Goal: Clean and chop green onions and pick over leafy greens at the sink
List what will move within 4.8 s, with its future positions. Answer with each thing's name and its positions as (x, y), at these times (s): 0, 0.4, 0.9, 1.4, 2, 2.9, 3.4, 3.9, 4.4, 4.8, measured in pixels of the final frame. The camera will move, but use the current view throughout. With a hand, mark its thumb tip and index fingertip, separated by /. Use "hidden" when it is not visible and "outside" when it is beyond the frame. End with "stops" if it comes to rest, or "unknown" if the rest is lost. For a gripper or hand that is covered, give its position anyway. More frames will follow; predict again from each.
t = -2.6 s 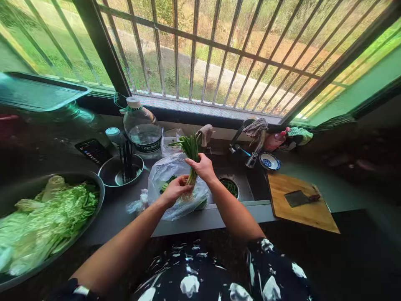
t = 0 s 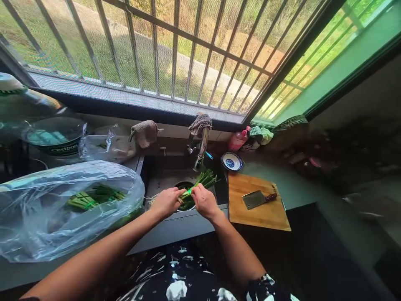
bunch of green onions: (193, 190) (193, 191) (154, 197) (164, 191) (174, 186) (244, 191) (245, 191) (245, 191) (247, 189) (249, 188)
green tie band: (189, 192) (173, 181) (150, 164) (85, 139) hidden hidden hidden hidden hidden hidden
white onion root ends: hidden hidden hidden hidden hidden hidden hidden hidden (235, 201) (225, 195)
cleaver with red-brown handle: (258, 199) (258, 199) (258, 199) (258, 199) (258, 199) (253, 197) (241, 197) (242, 200) (237, 194) (275, 194)
left hand: (181, 201)/(187, 196) (182, 206)/(181, 208) (158, 205)/(154, 214) unknown
right hand: (192, 194)/(191, 195) (210, 193)/(208, 196) (154, 155)/(150, 153) (91, 142)/(87, 144) (243, 201)/(240, 199) (267, 209)/(262, 210) (252, 208)/(250, 210) (254, 213)/(251, 213) (247, 206)/(246, 207) (277, 204)/(279, 204)

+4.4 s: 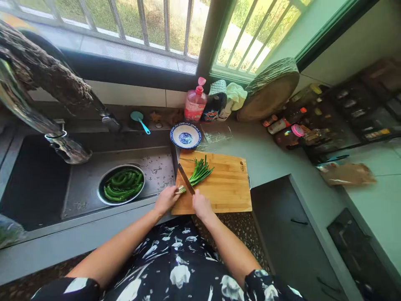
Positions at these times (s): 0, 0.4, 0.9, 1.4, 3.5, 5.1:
bunch of green onions: (198, 175) (200, 174) (198, 172) (197, 172) (70, 216) (33, 217)
white onion root ends: (180, 191) (158, 188) (143, 190) (101, 203) outside outside
cleaver with red-brown handle: (187, 181) (239, 176) (234, 184) stops
left hand: (180, 194)/(178, 194) (159, 181)/(163, 180) (143, 187)/(149, 184) (91, 207)/(96, 192) outside (55, 204)/(72, 196)
right hand: (194, 197)/(195, 197) (238, 188)/(241, 187) (202, 186)/(196, 178) (187, 181)/(186, 176) (80, 215)/(78, 211) (62, 187)/(75, 179)

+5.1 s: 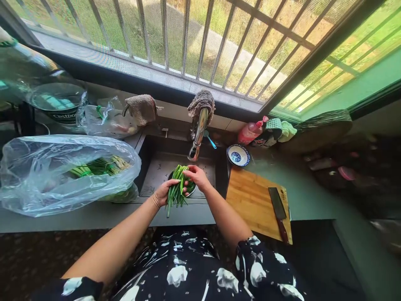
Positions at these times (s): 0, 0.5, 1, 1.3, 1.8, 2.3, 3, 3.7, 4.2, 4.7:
bunch of green onions: (177, 186) (159, 178) (171, 172) (181, 171) (188, 170) (187, 174) (181, 175) (186, 174) stops
metal bowl of green peppers: (184, 183) (189, 184) (194, 185) (202, 182) stops
left hand: (181, 182)/(187, 179) (163, 173)/(167, 171) (173, 168)/(175, 160) (184, 168)/(185, 164) (194, 169)/(192, 167) (194, 175)/(188, 167) (187, 169)/(185, 167) (193, 169)/(189, 167) (195, 171)/(193, 168) (193, 173)/(190, 170)

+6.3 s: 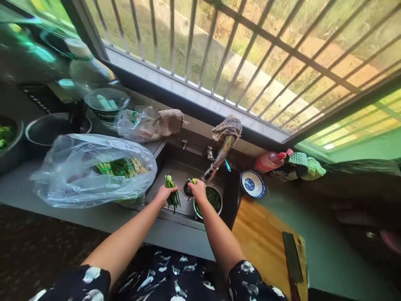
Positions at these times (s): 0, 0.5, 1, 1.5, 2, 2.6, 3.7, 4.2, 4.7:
bunch of green onions: (172, 192) (157, 192) (165, 185) (194, 187) (193, 192) (195, 194) (122, 105) (181, 155) (193, 191)
right hand: (190, 183)/(191, 185) (135, 106)/(136, 110) (167, 154)/(167, 154) (200, 182)/(201, 183) (203, 186)/(203, 185) (199, 184)/(201, 184) (195, 184)/(196, 186) (193, 185)/(194, 184) (199, 184)/(201, 185)

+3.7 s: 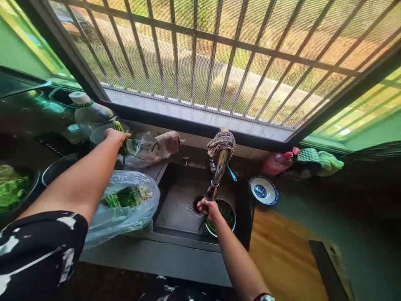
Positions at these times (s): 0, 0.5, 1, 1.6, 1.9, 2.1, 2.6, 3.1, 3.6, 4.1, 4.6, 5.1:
bunch of green onions: (122, 139) (182, 176) (202, 210) (208, 215) (207, 214) (206, 214) (205, 215) (197, 214) (199, 211) (203, 209) (200, 207) (200, 207)
left hand: (141, 128)/(132, 129) (189, 175)/(185, 172) (209, 209)/(204, 202) (215, 212)/(213, 203) (213, 212)/(212, 203) (211, 212)/(211, 204) (211, 219)/(210, 209) (204, 213)/(201, 207) (205, 209)/(203, 204) (210, 206)/(206, 201) (206, 204)/(202, 198) (208, 207)/(202, 199)
right hand: (203, 201)/(203, 203) (201, 203)/(202, 202) (206, 201)/(208, 201) (211, 200)/(216, 201) (213, 203)/(215, 202) (213, 203)/(214, 203) (212, 195)/(215, 196) (223, 189)/(224, 189) (217, 195)/(219, 195) (209, 202)/(211, 203) (209, 211)/(210, 211) (207, 200)/(211, 202)

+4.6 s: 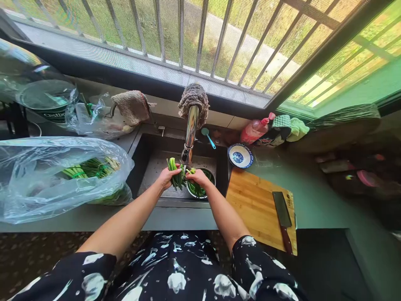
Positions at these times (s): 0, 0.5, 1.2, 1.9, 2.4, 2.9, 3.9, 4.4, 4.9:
bunch of green onions: (177, 174) (176, 174) (169, 167) (182, 176) (172, 174) (170, 176) (176, 178) (171, 178) (181, 177)
left hand: (182, 170)/(179, 166) (183, 173)/(179, 167) (176, 173)/(172, 169) (187, 173)/(186, 172) (181, 169)/(177, 168) unknown
right hand: (185, 177)/(187, 176) (183, 167)/(187, 169) (179, 167)/(181, 169) (186, 162)/(191, 164) (187, 170)/(189, 169) (184, 167)/(186, 168) (187, 162)/(190, 165) (186, 165)/(188, 167) (186, 167)/(188, 168)

